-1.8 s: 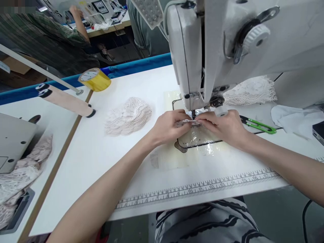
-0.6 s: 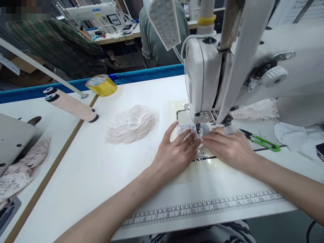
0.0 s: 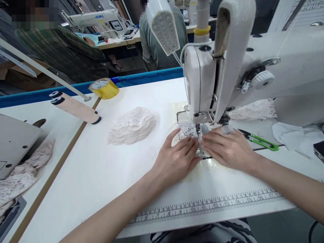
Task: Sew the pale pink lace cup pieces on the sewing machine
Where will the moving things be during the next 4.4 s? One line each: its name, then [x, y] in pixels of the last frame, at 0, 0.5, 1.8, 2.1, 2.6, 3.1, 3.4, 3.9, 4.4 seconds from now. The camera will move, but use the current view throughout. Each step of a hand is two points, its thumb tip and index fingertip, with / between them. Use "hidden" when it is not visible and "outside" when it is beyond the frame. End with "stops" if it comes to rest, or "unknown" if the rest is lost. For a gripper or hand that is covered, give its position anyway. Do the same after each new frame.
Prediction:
pale pink lace cup piece: [191, 133] [190, 130] [190, 127] [201, 144] [203, 137] [203, 135] [203, 135] [204, 135] [205, 133]
left hand: [200, 156]/[202, 145] [199, 153]/[201, 142] [185, 139]/[187, 131] [186, 144]/[190, 140] [186, 146]/[200, 144] [192, 152]/[202, 144] stops
right hand: [206, 146]/[203, 143] [206, 144]/[202, 140] [202, 150]/[193, 146] [207, 149]/[201, 147] [204, 145]/[204, 137] [206, 139]/[204, 132] [207, 139]/[202, 129] [208, 140]/[201, 130] [216, 142]/[206, 146]

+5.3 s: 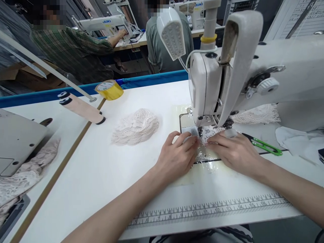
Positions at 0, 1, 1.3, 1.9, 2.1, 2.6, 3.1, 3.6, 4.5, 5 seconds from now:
pale pink lace cup piece: [209, 136] [207, 133] [206, 132] [206, 133] [205, 131] [202, 156] [145, 181] [95, 96] [136, 129] [138, 127]
left hand: [194, 149]/[202, 143] [195, 145]/[199, 137] [195, 144]/[199, 134] [194, 141]/[197, 131] [194, 142]/[197, 132] [196, 161]/[192, 163] [120, 174]/[117, 178] [57, 100]/[61, 106] [113, 141]/[115, 145] [132, 159]/[137, 135]
right hand: [217, 144]/[208, 146] [217, 143]/[205, 140] [217, 141]/[204, 138] [216, 141]/[206, 136] [216, 142]/[207, 134] [214, 168]/[203, 150] [153, 169]/[161, 173] [111, 99]/[117, 97] [140, 131]/[141, 129] [147, 115]/[147, 107]

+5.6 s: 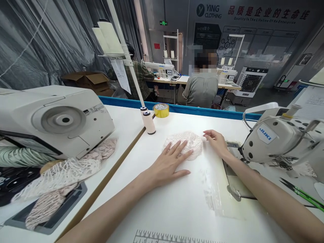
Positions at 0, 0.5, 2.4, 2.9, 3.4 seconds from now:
right hand: [207, 138]/[203, 133] [196, 130]/[193, 130] unknown

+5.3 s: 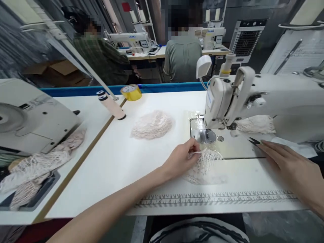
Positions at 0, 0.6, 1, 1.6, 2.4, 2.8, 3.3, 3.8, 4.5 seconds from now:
pale pink lace cup piece: [205, 165] [206, 164] [207, 163] [206, 165] [225, 200] [215, 161] [212, 154] [213, 151] [214, 151]
left hand: [198, 153]/[199, 153] [204, 150]/[196, 151] [200, 152]/[196, 156] [204, 156]/[199, 158] [214, 169]/[216, 173] [205, 150]/[208, 146] [211, 155]/[212, 144] [213, 154]/[211, 142] [213, 154]/[212, 142]
right hand: [269, 158]/[257, 145] [209, 149]/[210, 149] [213, 153]/[207, 150] [213, 155]/[207, 154] [229, 167]/[229, 175] [211, 143]/[208, 144] [214, 147]/[213, 140] [215, 144]/[213, 139] [215, 143]/[213, 137]

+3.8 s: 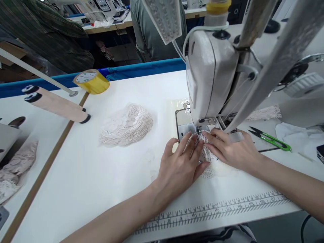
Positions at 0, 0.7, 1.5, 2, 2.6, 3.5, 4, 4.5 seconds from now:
pale pink lace cup piece: [207, 154] [208, 154] [203, 144] [207, 139] [207, 144] [205, 142] [205, 138] [202, 139]
left hand: [207, 159]/[204, 143] [207, 159]/[205, 142] [203, 172]/[198, 158] [197, 151]/[202, 148] [205, 157]/[200, 163] [200, 156]/[207, 146] [198, 146]/[205, 139] [200, 148]/[203, 145]
right hand: [208, 145]/[206, 136] [209, 142]/[206, 134] [220, 165]/[218, 163] [218, 147]/[210, 144] [215, 150]/[210, 150] [213, 147]/[208, 148] [211, 141]/[204, 137] [210, 144]/[205, 142]

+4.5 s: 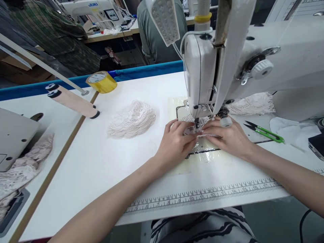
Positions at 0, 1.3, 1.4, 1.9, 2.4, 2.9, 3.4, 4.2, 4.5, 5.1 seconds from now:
pale pink lace cup piece: [198, 131] [195, 123] [195, 123] [193, 120] [192, 119] [191, 127] [203, 139] [203, 143] [203, 144] [201, 139]
left hand: [197, 138]/[200, 137] [198, 144]/[199, 134] [198, 143]/[199, 133] [198, 141]/[198, 130] [198, 140]/[197, 128] [191, 136]/[188, 130] [197, 142]/[202, 135] [200, 145]/[201, 133] [201, 146]/[201, 133] [206, 161]/[203, 143]
right hand: [206, 135]/[202, 134] [207, 138]/[200, 136] [207, 138]/[200, 134] [205, 135]/[200, 129] [204, 135]/[201, 126] [206, 136]/[202, 127] [207, 137]/[204, 133] [211, 135]/[203, 131] [211, 134]/[202, 129] [213, 137]/[202, 136]

